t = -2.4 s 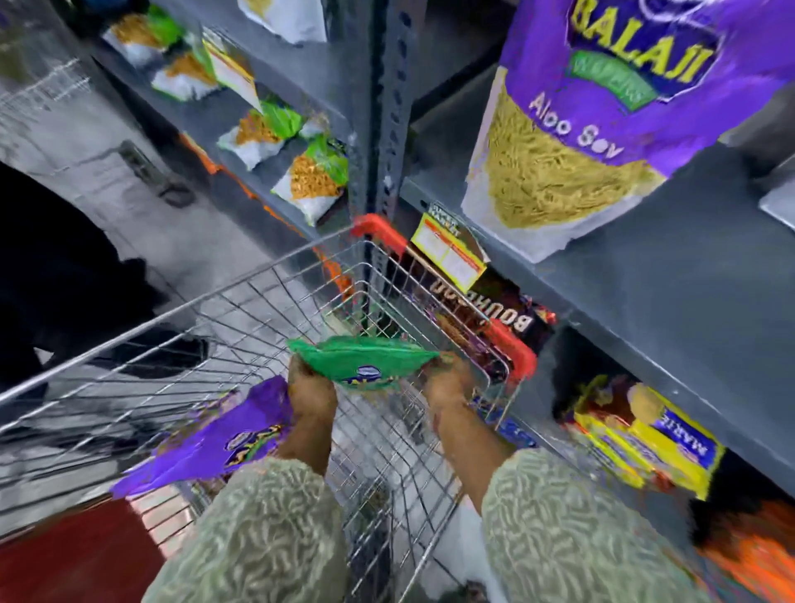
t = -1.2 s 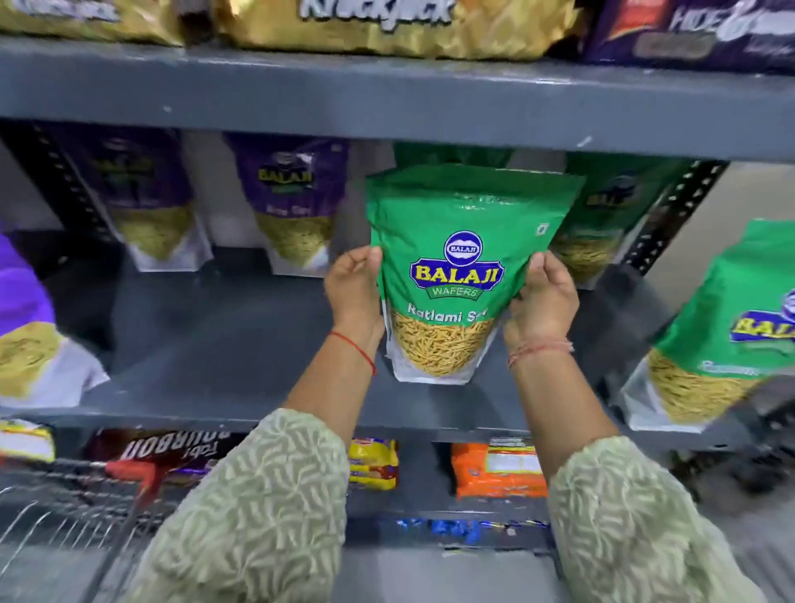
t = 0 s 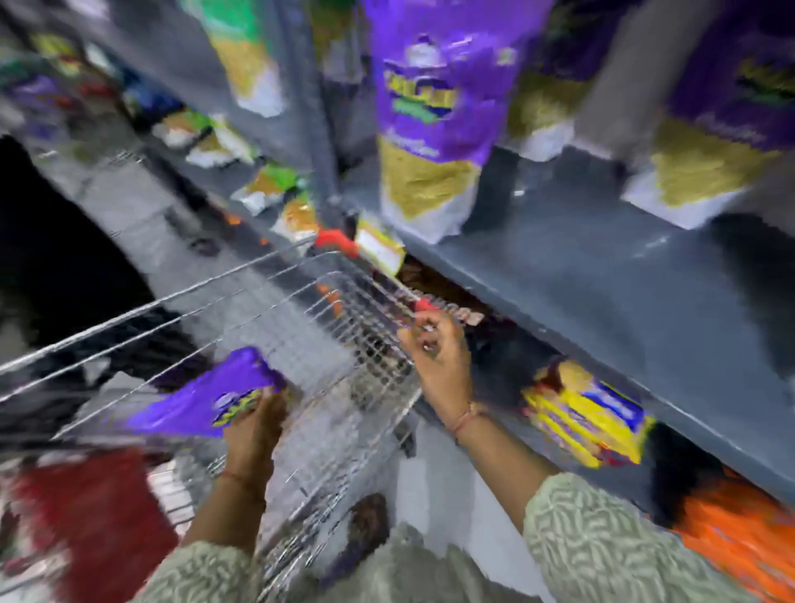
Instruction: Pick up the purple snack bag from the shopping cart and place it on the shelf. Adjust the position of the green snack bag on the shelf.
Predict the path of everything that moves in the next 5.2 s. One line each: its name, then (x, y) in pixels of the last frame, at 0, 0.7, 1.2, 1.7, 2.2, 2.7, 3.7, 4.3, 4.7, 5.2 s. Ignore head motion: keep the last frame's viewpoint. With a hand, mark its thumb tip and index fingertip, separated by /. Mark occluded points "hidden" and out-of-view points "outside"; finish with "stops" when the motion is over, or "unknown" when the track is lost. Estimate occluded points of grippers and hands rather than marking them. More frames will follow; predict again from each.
purple Balaji Aloo Sev bag: (217, 398) (221, 400) (242, 293) (717, 165) (756, 170) (727, 190) (694, 217) (670, 200) stops
left hand: (271, 388)/(281, 397) (199, 452)/(191, 439) (186, 310)/(185, 316) (571, 124)/(576, 131) (633, 139)/(640, 133) (596, 300)/(596, 249) (554, 333)/(555, 277) outside outside outside/(775, 412)
right hand: (400, 329)/(407, 319) (285, 368)/(278, 367) (344, 300)/(338, 298) outside outside (644, 325)/(690, 300) (613, 358)/(666, 329) outside outside outside

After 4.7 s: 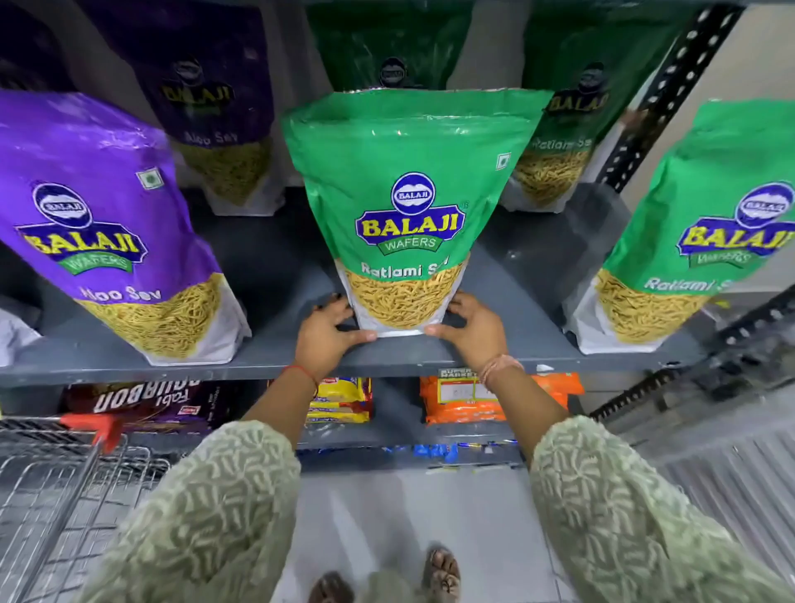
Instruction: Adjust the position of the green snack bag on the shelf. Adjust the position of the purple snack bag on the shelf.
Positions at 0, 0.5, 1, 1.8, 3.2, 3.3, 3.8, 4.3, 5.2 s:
green Balaji Ratlami Sev bag: (410, 218) (411, 237) (422, 238) (359, 239) (414, 238) stops
green Balaji Ratlami Sev bag: (702, 230) (702, 230) (702, 230) (680, 232) (688, 243) (688, 243) (688, 243) hidden hidden
purple Balaji Aloo Sev bag: (12, 333) (12, 333) (12, 333) (12, 333) (12, 333) (12, 333) (12, 333) (12, 333) outside
left hand: (379, 338)/(363, 308) (376, 359)/(357, 317) (382, 355)/(364, 317) (594, 354)/(567, 315) (370, 357)/(346, 312) (328, 359)/(309, 327) (164, 363)/(99, 292) (120, 361)/(96, 318) outside
right hand: (423, 332)/(439, 302) (424, 355)/(445, 319) (439, 359)/(458, 316) (638, 347)/(649, 318) (412, 356)/(437, 309) (406, 366)/(461, 316) (195, 379)/(244, 301) (177, 370)/(246, 317) outside/(33, 328)

